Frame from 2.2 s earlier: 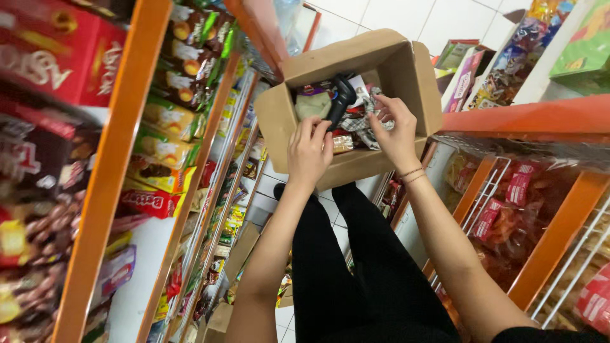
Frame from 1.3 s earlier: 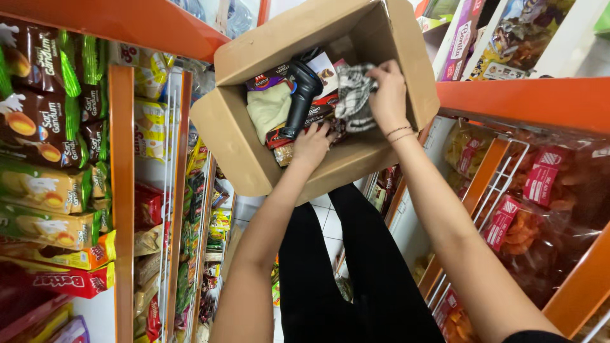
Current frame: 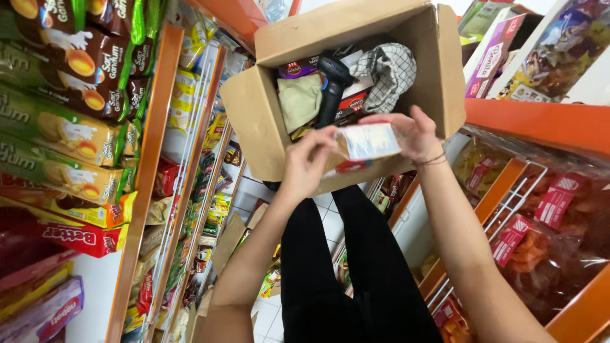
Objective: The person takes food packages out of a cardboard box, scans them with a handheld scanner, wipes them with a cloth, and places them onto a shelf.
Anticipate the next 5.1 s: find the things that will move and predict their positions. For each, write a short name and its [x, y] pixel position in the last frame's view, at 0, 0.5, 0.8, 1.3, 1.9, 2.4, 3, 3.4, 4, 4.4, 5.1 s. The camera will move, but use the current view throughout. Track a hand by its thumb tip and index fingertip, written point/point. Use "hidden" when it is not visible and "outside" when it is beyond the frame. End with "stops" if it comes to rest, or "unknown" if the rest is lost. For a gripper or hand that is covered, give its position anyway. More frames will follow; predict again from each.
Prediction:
red Nissin Crispy Crackers pack: [362, 148] [388, 144] [391, 150] [408, 215] hidden hidden hidden hidden hidden hidden hidden
pale green cloth: [299, 100] [299, 100] [302, 99] [377, 154] [356, 307] [203, 252] [207, 258] outside outside outside [401, 287]
left hand: [331, 148]/[330, 144] [331, 113]/[332, 87] [309, 122]/[317, 95] [388, 189]/[379, 137] outside/[414, 317] [158, 325]/[207, 234] [132, 336]/[182, 238] outside outside outside outside
right hand: [413, 111]/[363, 118] [422, 136]/[390, 105] [424, 148]/[393, 115] [423, 175]/[395, 127] [434, 288]/[390, 199] [465, 206]/[385, 175] outside/[362, 232] [505, 269]/[427, 171] outside/[313, 233] outside/[407, 205] outside/[498, 132]

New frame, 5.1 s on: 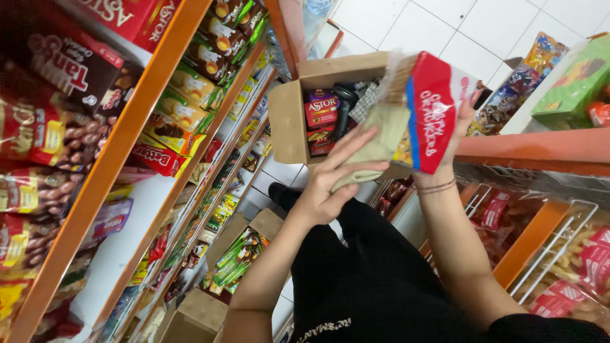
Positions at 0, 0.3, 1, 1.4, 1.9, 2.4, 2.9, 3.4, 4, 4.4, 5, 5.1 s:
red Nissin Crispy Crackers pack: [429, 112] [452, 126] [434, 156] [442, 150] [428, 143] [407, 124] [373, 168] [419, 135] [420, 108] [422, 147] [415, 177] [418, 178]
black and white checkered cloth: [366, 100] [366, 100] [381, 98] [405, 89] [419, 109] [396, 150] [343, 126] [359, 173] [388, 164] [384, 129] [420, 97] [412, 98]
pale green cloth: [376, 143] [336, 144] [322, 114] stops
left hand: [354, 182]/[377, 159] [332, 127]/[328, 119] [372, 121]/[387, 106] [376, 123]/[387, 109] [419, 167]/[435, 117] [408, 198]/[423, 146] [348, 101]/[356, 86] [368, 179]/[349, 122] [404, 222]/[426, 166] [393, 133]/[372, 87] [402, 108]/[391, 85] [391, 96]/[382, 86]
right hand: [473, 99]/[422, 76] [500, 120]/[447, 89] [467, 146]/[444, 132] [471, 147]/[455, 133] [439, 137]/[409, 123] [423, 146]/[391, 123] [400, 161]/[371, 137] [461, 121]/[454, 86] [442, 141]/[419, 106] [442, 163]/[429, 109] [437, 176]/[422, 153] [447, 181]/[433, 155]

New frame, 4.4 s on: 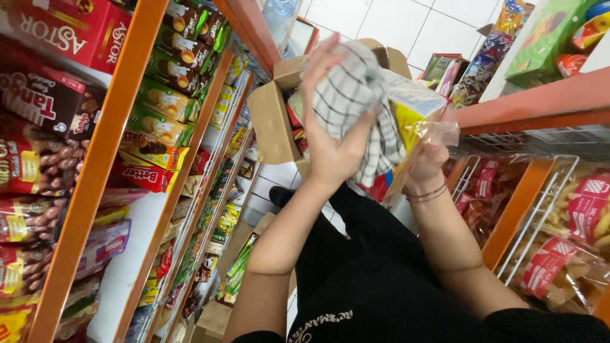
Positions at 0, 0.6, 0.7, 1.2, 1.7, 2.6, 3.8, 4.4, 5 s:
red Nissin Crispy Crackers pack: [410, 124] [409, 157] [412, 158] [427, 141] [417, 141] [415, 94] [410, 83] [419, 120] [372, 100]
black and white checkered cloth: [353, 105] [402, 60] [396, 66] [381, 100] [373, 90] [373, 90] [373, 90] [373, 90] hidden
black handheld barcode scanner: [329, 123] [329, 123] [329, 123] [329, 123] [328, 97] [341, 137] [341, 137] [330, 105] [321, 111]
left hand: [376, 112]/[346, 64] [385, 85]/[371, 62] [374, 75]/[363, 66] [361, 117]/[355, 108] [335, 116]/[321, 90] [356, 157]/[353, 143] [356, 157]/[348, 139] [335, 122]/[320, 104] [354, 141]/[331, 96]
right hand: [433, 138]/[412, 82] [431, 153]/[413, 132] [442, 156]/[425, 132] [437, 146]/[426, 127] [422, 147]/[420, 129] [448, 89]/[416, 67] [432, 85]/[410, 67] [437, 122]/[426, 107] [396, 107]/[384, 87]

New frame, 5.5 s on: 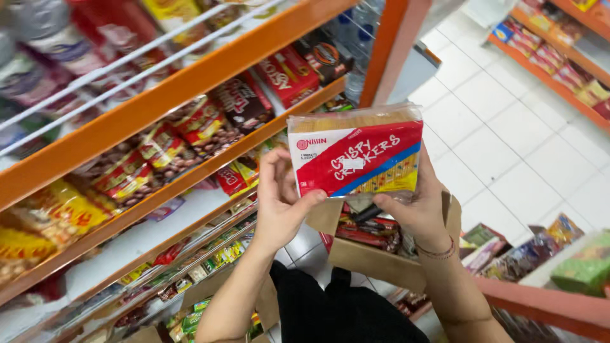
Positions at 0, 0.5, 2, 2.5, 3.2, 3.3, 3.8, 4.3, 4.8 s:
red Nissin Crispy Crackers pack: [356, 154] [91, 203] hidden hidden hidden hidden hidden hidden hidden
left hand: [325, 194]/[294, 153] [72, 319]/outside unknown
right hand: [375, 196]/[408, 133] [190, 237]/[181, 121] unknown

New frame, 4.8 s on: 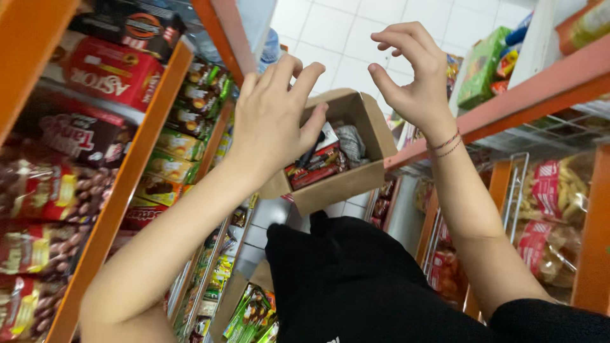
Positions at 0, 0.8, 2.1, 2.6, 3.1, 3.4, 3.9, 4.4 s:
black and white checkered cloth: [350, 144] [352, 127] [346, 133] stops
black handheld barcode scanner: [309, 152] [320, 137] [309, 133] stops
Golden City chocolate ball bag: [342, 162] [342, 162] [337, 137] [325, 144] [283, 180] [217, 216] [98, 247] [79, 234]
left hand: [320, 107]/[319, 68] [327, 154]/[319, 141] [329, 150]/[322, 143] [307, 147]/[307, 142] [267, 187]/[265, 177] [190, 225]/[166, 213] [147, 266]/[75, 281] [108, 252]/[68, 259]
right hand: [373, 65]/[377, 42] [358, 126]/[357, 118] [349, 126]/[351, 124] [349, 156]/[347, 133] [290, 199]/[276, 168] [240, 237]/[218, 201] [164, 240]/[136, 223] [122, 219]/[96, 200]

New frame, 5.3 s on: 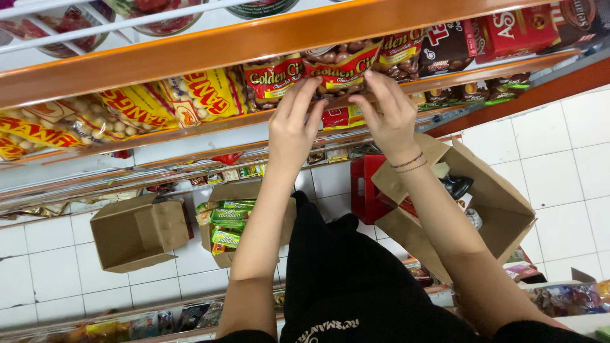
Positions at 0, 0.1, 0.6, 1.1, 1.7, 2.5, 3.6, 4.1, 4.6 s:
black and white checkered cloth: [474, 219] [474, 219] [474, 219] [474, 219] [474, 219] [457, 241] [425, 204] [437, 203] [440, 196]
left hand: [322, 100]/[315, 79] [321, 96]/[315, 76] [325, 96]/[317, 68] [326, 98]/[321, 91] [378, 134]/[376, 124] [447, 215]/[448, 212] [425, 206]/[437, 191] [420, 214]/[442, 203] [436, 228]/[454, 210]
right hand: [353, 95]/[371, 72] [353, 92]/[366, 69] [359, 88]/[369, 57] [361, 95]/[373, 66] [392, 125]/[417, 98] [477, 242]/[492, 240] [439, 227]/[443, 222] [432, 227]/[435, 225] [454, 240]/[462, 235]

